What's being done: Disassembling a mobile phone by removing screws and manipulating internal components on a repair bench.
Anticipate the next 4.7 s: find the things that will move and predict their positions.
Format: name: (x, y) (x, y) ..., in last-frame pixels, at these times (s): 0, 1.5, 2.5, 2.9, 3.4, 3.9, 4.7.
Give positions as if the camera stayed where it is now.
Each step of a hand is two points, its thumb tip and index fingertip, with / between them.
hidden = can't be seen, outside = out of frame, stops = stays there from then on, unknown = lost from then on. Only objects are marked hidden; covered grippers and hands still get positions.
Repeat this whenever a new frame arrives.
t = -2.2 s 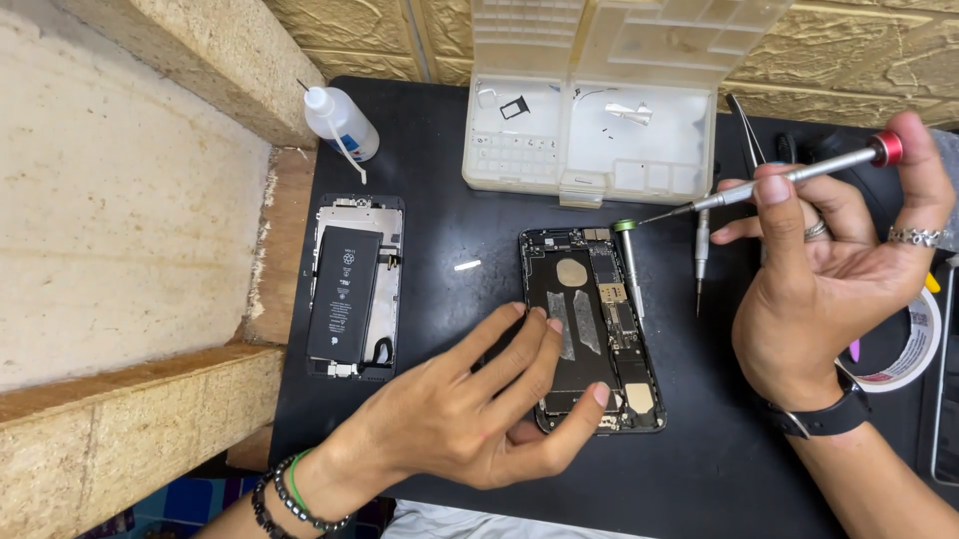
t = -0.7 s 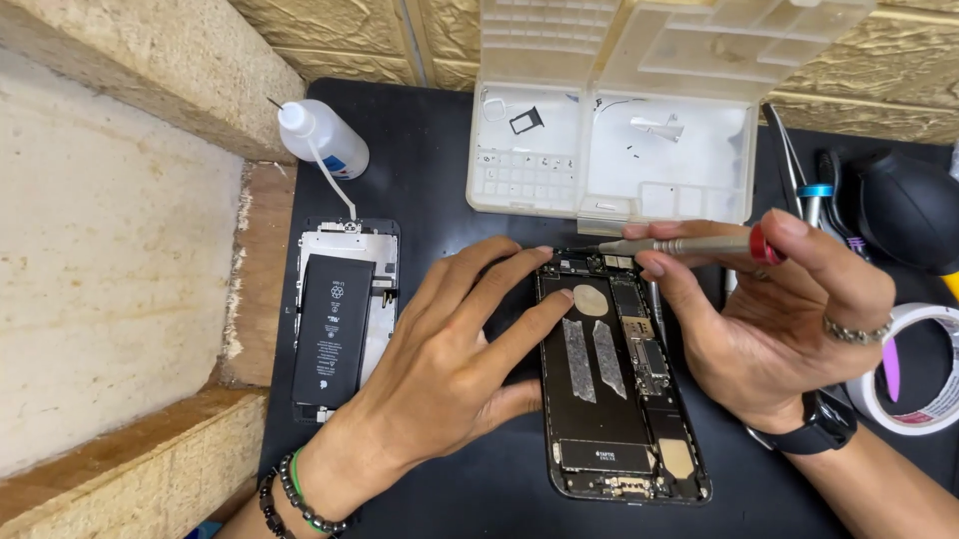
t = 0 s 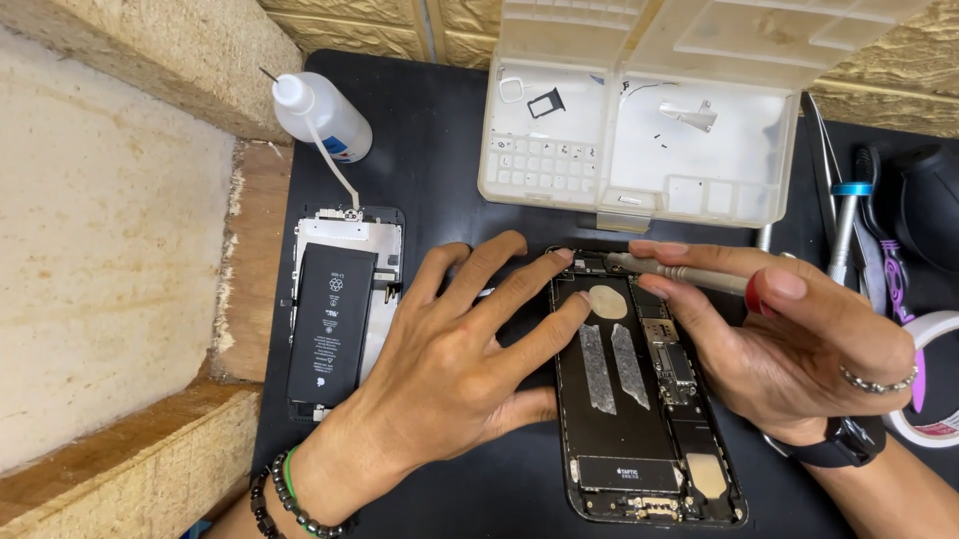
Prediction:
red-capped precision screwdriver: (689, 275) (667, 277) (661, 286) (648, 294) (634, 299) (634, 311) (621, 302)
right hand: (755, 274)/(660, 257) (727, 282)/(646, 257) (713, 302)/(656, 275) (666, 324)/(665, 290) (641, 343)/(656, 318) (639, 365)/(654, 334) (639, 353)/(641, 321)

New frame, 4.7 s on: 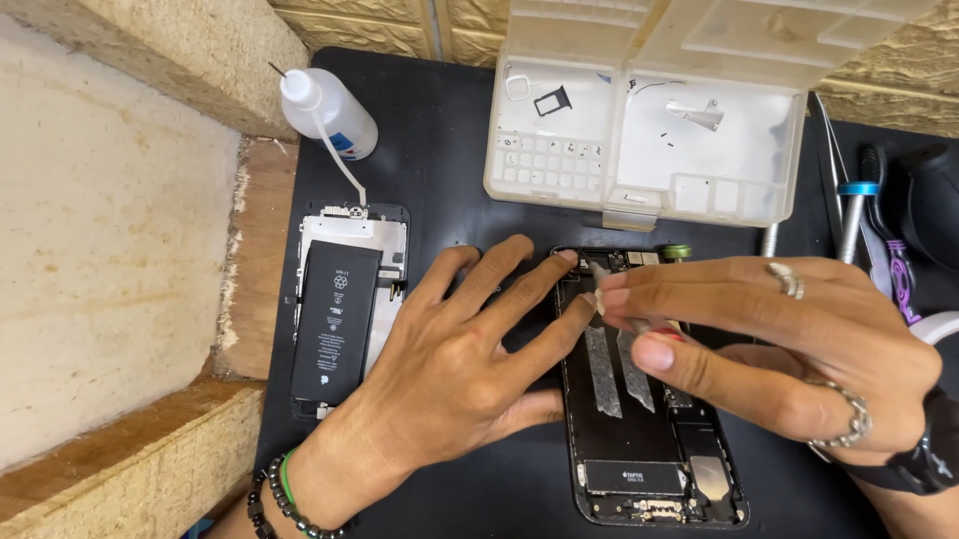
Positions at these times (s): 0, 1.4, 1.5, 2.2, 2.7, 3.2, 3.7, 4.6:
red-capped precision screwdriver: (623, 302) (645, 321) (646, 324) (760, 296) (814, 296) (834, 287) (838, 279) (798, 270)
opened phone chassis: (644, 389) (635, 384) (633, 382) (622, 376) (608, 374) (608, 369) (613, 362) (605, 359)
left hand: (583, 389)/(583, 298) (581, 389)/(587, 307) (578, 390)/(586, 307) (547, 408)/(584, 316) (538, 396)/(587, 316) (526, 389)/(590, 316) (619, 514)/(587, 319) (534, 484)/(512, 346)
right hand: (642, 354)/(643, 321) (669, 382)/(670, 362) (667, 377)/(673, 364) (727, 286)/(785, 279) (798, 281)/outside (819, 274)/outside (824, 265)/outside (797, 249)/(921, 260)

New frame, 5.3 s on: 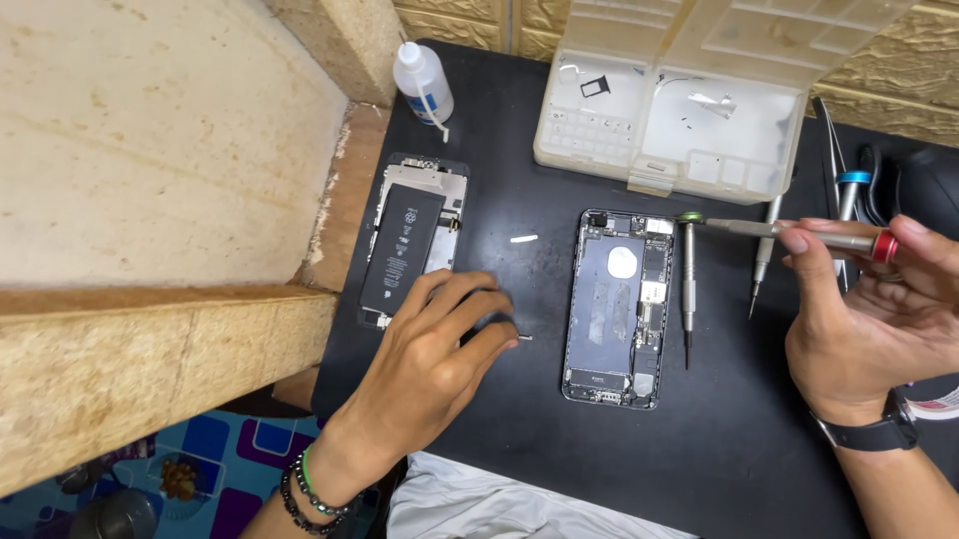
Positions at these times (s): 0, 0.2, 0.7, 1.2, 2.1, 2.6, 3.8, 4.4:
red-capped precision screwdriver: (794, 234) (799, 233) (817, 239) (816, 234) (819, 238) (823, 236) (826, 237) (821, 247)
small metal cover plate: (521, 337) (528, 294) (670, 178) (653, 212) (669, 220) (672, 221) (667, 220) (659, 226)
left hand: (509, 329)/(511, 332) (525, 299)/(513, 297) (649, 157)/(674, 161) (641, 203)/(657, 204) (640, 208)/(672, 198) (649, 188)/(667, 199) (649, 195)/(662, 192) (659, 179)/(659, 178)
right hand: (795, 215)/(898, 221) (798, 217)/(899, 220) (832, 225)/(916, 211) (834, 226)/(929, 215) (830, 230)/(931, 215) (834, 226)/(933, 213) (832, 229)/(929, 216) (831, 238)/(926, 227)

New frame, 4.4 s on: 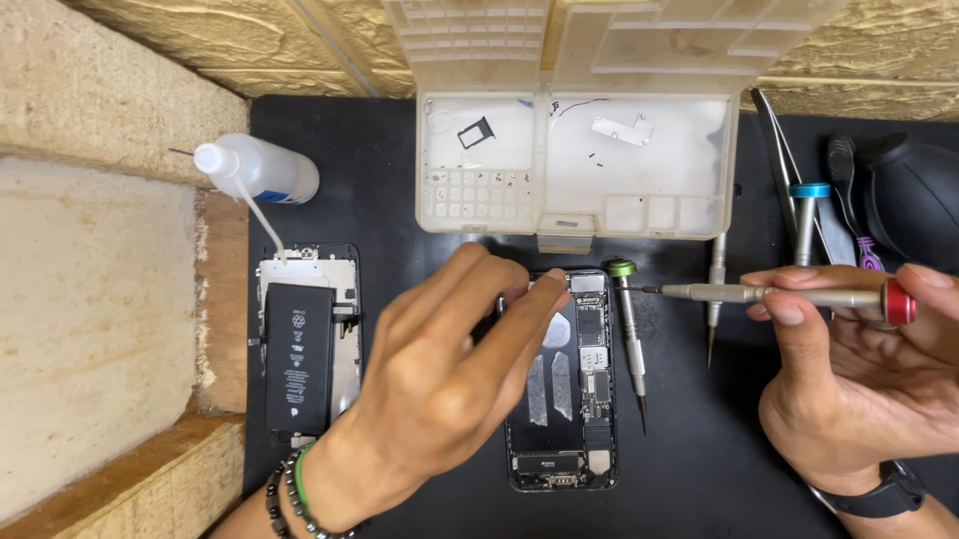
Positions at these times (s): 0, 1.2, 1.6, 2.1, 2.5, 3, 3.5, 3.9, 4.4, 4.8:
red-capped precision screwdriver: (776, 296) (515, 437) (509, 399) (525, 383) (751, 256) (757, 265) (743, 281) (738, 280) (731, 283) (730, 287)
left hand: (550, 284)/(549, 284) (394, 396)/(409, 389) (396, 396)/(415, 376) (401, 397)/(419, 375) (363, 410)/(398, 379) (554, 367)/(558, 311) (576, 375)/(576, 335) (565, 359)/(572, 334) (561, 350)/(570, 343) (570, 362)/(569, 345)
right hand: (787, 281)/(900, 275) (497, 430)/(535, 446) (491, 411)/(554, 399) (506, 390)/(588, 371) (727, 249)/(733, 274) (745, 256)/(897, 195) (739, 272)/(875, 200) (736, 270)/(867, 198) (729, 278)/(853, 204) (725, 284)/(857, 210)

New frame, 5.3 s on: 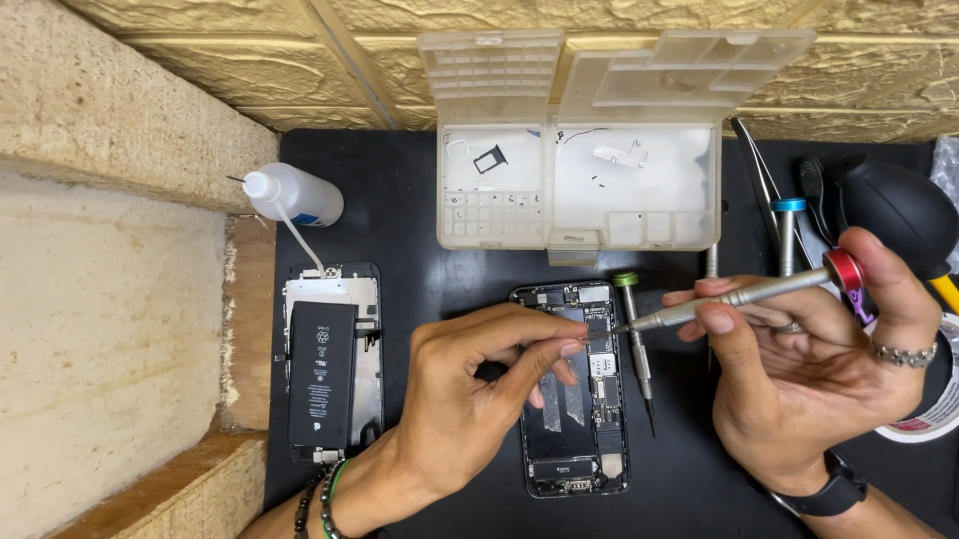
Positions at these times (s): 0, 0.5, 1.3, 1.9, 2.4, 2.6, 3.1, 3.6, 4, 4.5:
red-capped precision screwdriver: (727, 302) (730, 324) (730, 317) (728, 314) (753, 314) (745, 313) (723, 307) (712, 303) (705, 301) (686, 314)
left hand: (571, 343)/(585, 332) (570, 345)/(583, 333) (573, 344)/(584, 329) (573, 344)/(587, 324) (553, 321)/(570, 295) (552, 326)/(585, 287) (558, 326)/(595, 283) stops
right hand: (717, 300)/(847, 238) (701, 325)/(854, 275) (700, 318)/(847, 277) (700, 314)/(851, 271) (715, 305)/(876, 293) (706, 300)/(857, 282) (682, 300)/(813, 273) (674, 294)/(803, 268) (669, 307)/(784, 265) (669, 330)/(750, 307)

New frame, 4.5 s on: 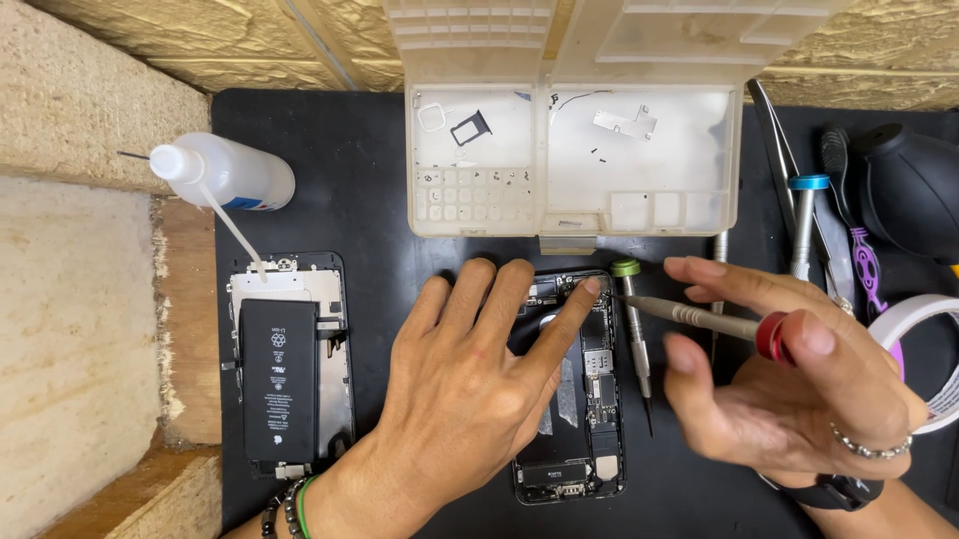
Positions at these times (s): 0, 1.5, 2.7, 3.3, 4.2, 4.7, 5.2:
red-capped precision screwdriver: (701, 319) (694, 310) (771, 288) (755, 295) (766, 311) stops
left hand: (548, 326)/(594, 276) (537, 324)/(590, 276) (513, 326)/(567, 279) (512, 312)/(577, 270) (532, 323)/(588, 275) (511, 329)/(582, 276) (508, 331)/(572, 281)
right hand: (676, 331)/(790, 319) (734, 325)/(689, 301) (742, 267)/(908, 272) (728, 274)/(899, 273) (753, 305)/(899, 318) (750, 292)/(895, 285) (764, 292)/(910, 290)

